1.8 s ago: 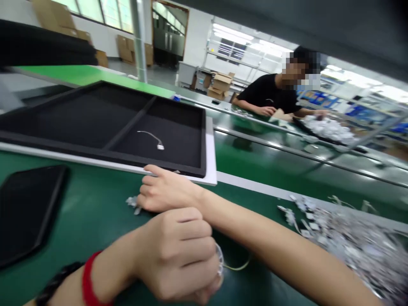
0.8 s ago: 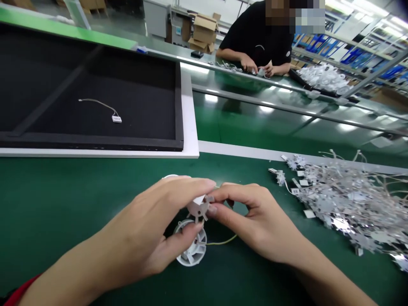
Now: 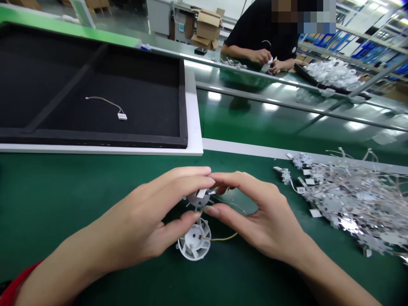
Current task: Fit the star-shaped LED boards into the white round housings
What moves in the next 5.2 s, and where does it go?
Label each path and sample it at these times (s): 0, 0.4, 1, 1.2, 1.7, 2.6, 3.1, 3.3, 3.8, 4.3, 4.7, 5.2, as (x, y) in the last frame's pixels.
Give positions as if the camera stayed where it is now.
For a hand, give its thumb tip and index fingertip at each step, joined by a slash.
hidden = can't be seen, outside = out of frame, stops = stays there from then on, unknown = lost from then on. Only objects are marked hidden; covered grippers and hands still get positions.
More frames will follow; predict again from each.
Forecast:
star-shaped LED board: (200, 199) (208, 201) (202, 196) (203, 197) (202, 203) (190, 183) (173, 183) (172, 184) (174, 184) (175, 185) (176, 185) (186, 176)
white round housing: (176, 173) (176, 173) (176, 173) (176, 173) (176, 173) (176, 173) (175, 188) (174, 188) (175, 188) (176, 188) (176, 187) (183, 186)
left hand: (190, 205)/(212, 184) (189, 201)/(208, 186) (200, 190)/(193, 215) (198, 187)/(197, 183) (199, 197)/(205, 194) (193, 198)/(197, 169) (182, 195)/(182, 181) (182, 197)/(181, 182) (185, 201)/(186, 177) (185, 197)/(188, 182) (185, 195)/(188, 181) (192, 191)/(190, 173)
right hand: (208, 205)/(204, 181) (208, 208)/(211, 193) (204, 209)/(198, 201) (205, 210)/(204, 196) (210, 219)/(205, 191) (200, 188)/(198, 203) (186, 183)/(191, 193) (186, 184)/(191, 194) (191, 183)/(190, 185) (202, 184)/(195, 190) (200, 187)/(196, 194) (198, 196)/(186, 173)

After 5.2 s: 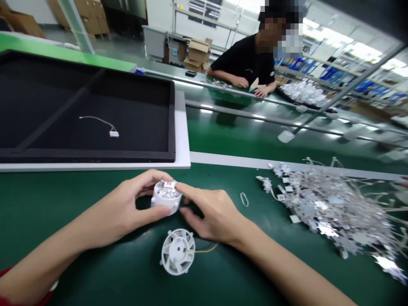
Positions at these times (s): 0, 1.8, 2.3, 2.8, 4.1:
star-shaped LED board: (168, 189) (220, 104) (219, 97) (219, 97) hidden
white round housing: (166, 198) (220, 107) (219, 101) (219, 101) hidden
white round housing: hidden (245, 124) (245, 124) (220, 147) (211, 127)
right hand: (183, 207)/(172, 186) (217, 110)/(223, 106) (216, 118)/(219, 111) (222, 150)/(218, 143) (204, 122)/(204, 120)

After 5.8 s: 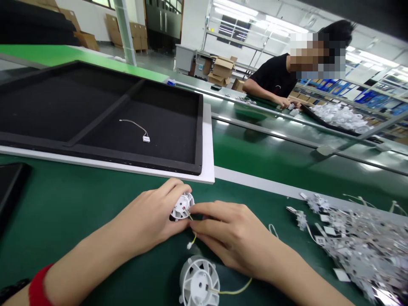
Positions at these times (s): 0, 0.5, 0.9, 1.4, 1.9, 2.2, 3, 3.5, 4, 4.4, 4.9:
white round housing: (182, 206) (213, 208) stops
star-shaped LED board: (300, 218) (302, 219) (303, 219) (280, 205) (260, 281) (236, 261) (239, 268) (244, 266) (240, 261) (242, 263) (245, 258)
left hand: (183, 214)/(190, 196) (188, 212)/(207, 205) (207, 230)/(220, 212) (208, 226)/(214, 212) outside/(243, 230) (243, 277)/(245, 239) (218, 274)/(254, 248) (231, 265)/(237, 253) (228, 259)/(237, 253) (235, 263)/(238, 257) (232, 264)/(251, 258)
right hand: (198, 228)/(191, 233) (267, 213)/(247, 197) (308, 227)/(309, 228) (285, 213)/(279, 217) (274, 276)/(267, 275) (255, 265)/(251, 270) (248, 274)/(241, 271) (244, 266)/(238, 266) (240, 280)/(239, 246) (244, 278)/(245, 256) (244, 275)/(251, 250)

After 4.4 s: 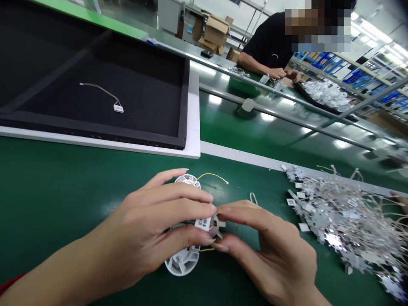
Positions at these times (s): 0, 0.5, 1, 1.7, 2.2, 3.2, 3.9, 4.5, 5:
white round housing: (187, 183) (187, 183) (187, 183) (187, 183) (187, 183) (187, 183) (187, 183) (185, 196) (185, 200)
star-shaped LED board: (213, 227) (216, 222) (209, 216) (209, 234) (209, 249) (204, 226) (199, 175) (188, 192) (185, 197)
left hand: (210, 227)/(214, 221) (208, 228)/(226, 222) (208, 217)/(217, 202) (218, 241)/(219, 216) (211, 257)/(219, 230) (211, 235)/(210, 216) (194, 190)/(190, 165) (184, 207)/(195, 173) (181, 212)/(195, 182)
right hand: (217, 239)/(219, 220) (219, 236)/(226, 214) (229, 224)/(227, 204) (232, 232)/(216, 232) (220, 230)/(227, 251) (207, 232)/(206, 243) (206, 175)/(219, 196) (192, 193)/(207, 203) (190, 198)/(217, 205)

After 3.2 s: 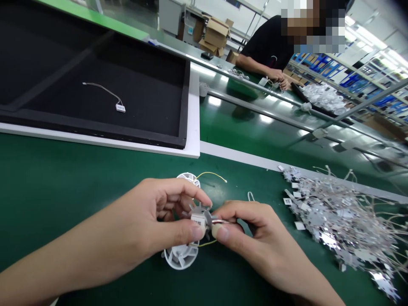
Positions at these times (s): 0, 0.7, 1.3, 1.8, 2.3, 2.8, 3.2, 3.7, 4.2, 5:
white round housing: (187, 182) (187, 182) (186, 193) (185, 197) (184, 198) (180, 194) (180, 194) (182, 194) (182, 194) (177, 187)
star-shaped LED board: (203, 221) (199, 172) (188, 190) (185, 194) (185, 196) (180, 193) (181, 193) (181, 192) (182, 193) (175, 188)
left hand: (210, 229)/(209, 211) (195, 186)/(191, 163) (184, 204)/(195, 171) (181, 209)/(195, 181) (180, 210)/(195, 183) (179, 206)/(190, 181) (179, 207)/(188, 182) (180, 204)/(194, 180) (179, 206)/(191, 180) (174, 203)/(195, 185)
right hand: (207, 226)/(205, 238) (206, 172)/(218, 192) (192, 190)/(206, 200) (190, 195)/(216, 202) (189, 197)/(215, 208) (203, 191)/(198, 198) (210, 195)/(206, 201) (206, 191)/(203, 192) (204, 193)/(210, 202) (208, 188)/(200, 199)

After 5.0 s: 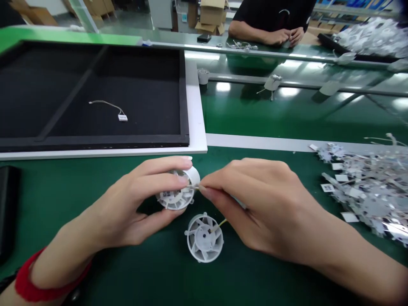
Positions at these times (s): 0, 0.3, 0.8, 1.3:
white round housing: (178, 190) (176, 190) (174, 205) (177, 210)
star-shaped LED board: (175, 192) (173, 194) (167, 200) (171, 197)
left hand: (180, 206)/(192, 188) (179, 206)/(189, 191) (180, 227)/(190, 182) (179, 230)/(178, 154)
right hand: (210, 188)/(206, 200) (214, 188)/(205, 198) (214, 194)/(192, 185) (200, 208)/(184, 190)

